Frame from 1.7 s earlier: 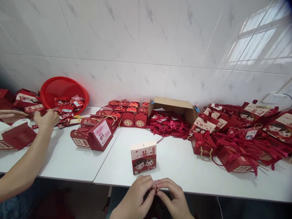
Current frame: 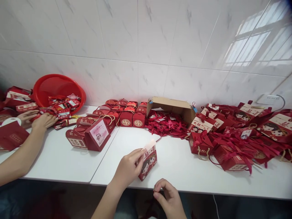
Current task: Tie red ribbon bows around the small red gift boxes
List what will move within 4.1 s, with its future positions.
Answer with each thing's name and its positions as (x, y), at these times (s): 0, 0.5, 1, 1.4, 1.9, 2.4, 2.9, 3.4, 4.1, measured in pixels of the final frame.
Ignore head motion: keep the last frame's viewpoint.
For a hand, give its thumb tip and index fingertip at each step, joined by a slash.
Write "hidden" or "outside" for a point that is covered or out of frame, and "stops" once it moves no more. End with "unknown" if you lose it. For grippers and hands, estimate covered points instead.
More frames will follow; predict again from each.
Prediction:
red and cream gift box with cartoon couple: (148, 161) (150, 169) (150, 173) (153, 173) (154, 174) (154, 174) (155, 176) (149, 180) (152, 179)
short red ribbon strap: (156, 192) (159, 175) (164, 172) (155, 171) (153, 170) (154, 170) (147, 170) (133, 170) (143, 186)
left hand: (142, 157)/(148, 151) (151, 172)/(153, 159) (149, 160)/(145, 151) (148, 161)/(148, 160) (150, 164)/(149, 163) (153, 173)/(145, 164) (142, 171)/(141, 178) (128, 167)/(123, 162) (141, 180)/(146, 176)
right hand: (155, 192)/(157, 195) (159, 166)/(160, 167) (169, 164)/(168, 164) (159, 171)/(158, 172) (158, 166)/(155, 167) (157, 167)/(160, 167) (161, 167)/(164, 167) (153, 184)/(155, 185) (153, 186)/(154, 185)

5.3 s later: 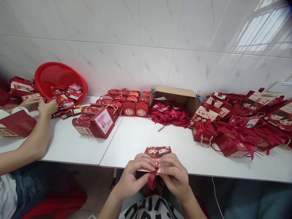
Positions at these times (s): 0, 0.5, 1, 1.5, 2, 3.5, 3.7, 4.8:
red and cream gift box with cartoon couple: (157, 158) (154, 160) (153, 163) (155, 168) (155, 166) hidden (263, 157) (263, 157)
short red ribbon strap: (152, 179) (151, 181) (151, 177) (151, 173) (149, 158) hidden hidden hidden
left hand: (152, 174)/(156, 174) (151, 173)/(155, 176) (149, 171)/(153, 165) (149, 167)/(155, 161) (148, 158)/(148, 150) (152, 163)/(153, 152) (153, 163)/(153, 152) (153, 168)/(153, 156)
right hand: (160, 171)/(160, 174) (159, 171)/(158, 176) (157, 170)/(159, 173) (157, 164)/(159, 167) (159, 162)/(163, 152) unknown

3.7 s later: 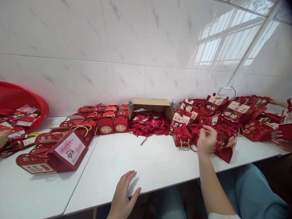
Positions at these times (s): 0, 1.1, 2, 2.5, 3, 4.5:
short red ribbon strap: hidden hidden hidden hidden (149, 166) (133, 191)
left hand: (138, 187)/(137, 174) (138, 194)/(138, 179) (138, 193)/(138, 178) (138, 192)/(138, 178) (129, 181)/(132, 177) (127, 186)/(131, 188)

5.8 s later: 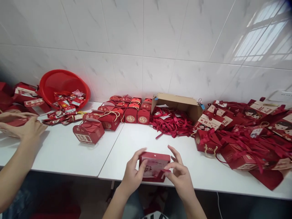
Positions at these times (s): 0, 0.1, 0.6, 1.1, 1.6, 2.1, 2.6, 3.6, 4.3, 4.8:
red gift box with pink panel: (154, 167) (156, 169) (156, 171) (157, 170) (158, 170) (157, 171) (157, 171) (157, 175) stops
short red ribbon strap: (163, 173) (161, 172) (157, 170) (158, 171) (158, 171) (157, 170) (157, 166) (153, 176) (153, 176) (156, 176)
left hand: (145, 160)/(144, 150) (149, 162)/(151, 158) (149, 162)/(151, 162) (149, 162)/(151, 162) (150, 162)/(151, 161) (150, 163)/(152, 162) (155, 173)/(152, 165) (153, 178)/(153, 176) (152, 177)/(153, 176) (155, 179)/(150, 167)
right hand: (164, 171)/(164, 172) (162, 169)/(161, 171) (161, 167)/(159, 168) (164, 168)/(162, 170) (162, 168)/(160, 169) (160, 167)/(158, 168) (160, 166)/(166, 154) (161, 179)/(165, 174) (160, 178)/(165, 174) (162, 174)/(166, 174)

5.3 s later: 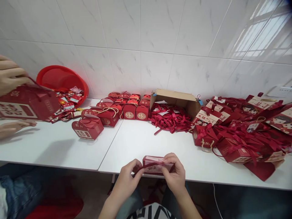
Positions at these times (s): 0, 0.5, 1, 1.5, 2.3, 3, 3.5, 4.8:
red gift box with pink panel: (156, 166) (150, 171) (154, 170) (155, 173) (154, 167) (156, 168) (156, 170) (237, 151)
short red ribbon strap: (147, 166) (133, 164) (141, 168) (145, 178) (149, 190) (152, 183) (153, 161) (246, 141)
left hand: (144, 168)/(142, 171) (129, 164)/(123, 160) (140, 163)/(144, 161) (149, 171)/(149, 173) (149, 184)/(153, 178) (148, 183)/(146, 168) (151, 166)/(142, 142) (132, 153)/(121, 142)
right hand: (161, 164)/(165, 164) (157, 176)/(160, 178) (157, 177)/(160, 179) (157, 179)/(161, 178) (158, 178)/(163, 183) (158, 174)/(164, 177) (159, 164)/(163, 161) unknown

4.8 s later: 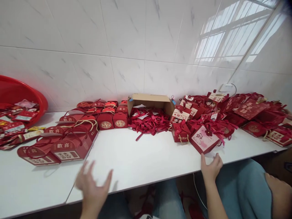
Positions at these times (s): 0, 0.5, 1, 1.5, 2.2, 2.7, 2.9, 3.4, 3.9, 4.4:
small red box with cord handles: (37, 153) (37, 153) (37, 153) (67, 163) (115, 156) (98, 133) stops
small red box with cord handles: (71, 148) (71, 148) (72, 148) (105, 155) (148, 170) (138, 155) (134, 150) stops
left hand: (109, 170)/(94, 161) (89, 153)/(55, 153) (86, 145)/(71, 143) (106, 163)/(102, 149) (145, 186)/(148, 164) (116, 158)/(113, 148) (121, 162)/(118, 150) (122, 164)/(119, 150) (123, 163)/(120, 151) (121, 162)/(119, 153)

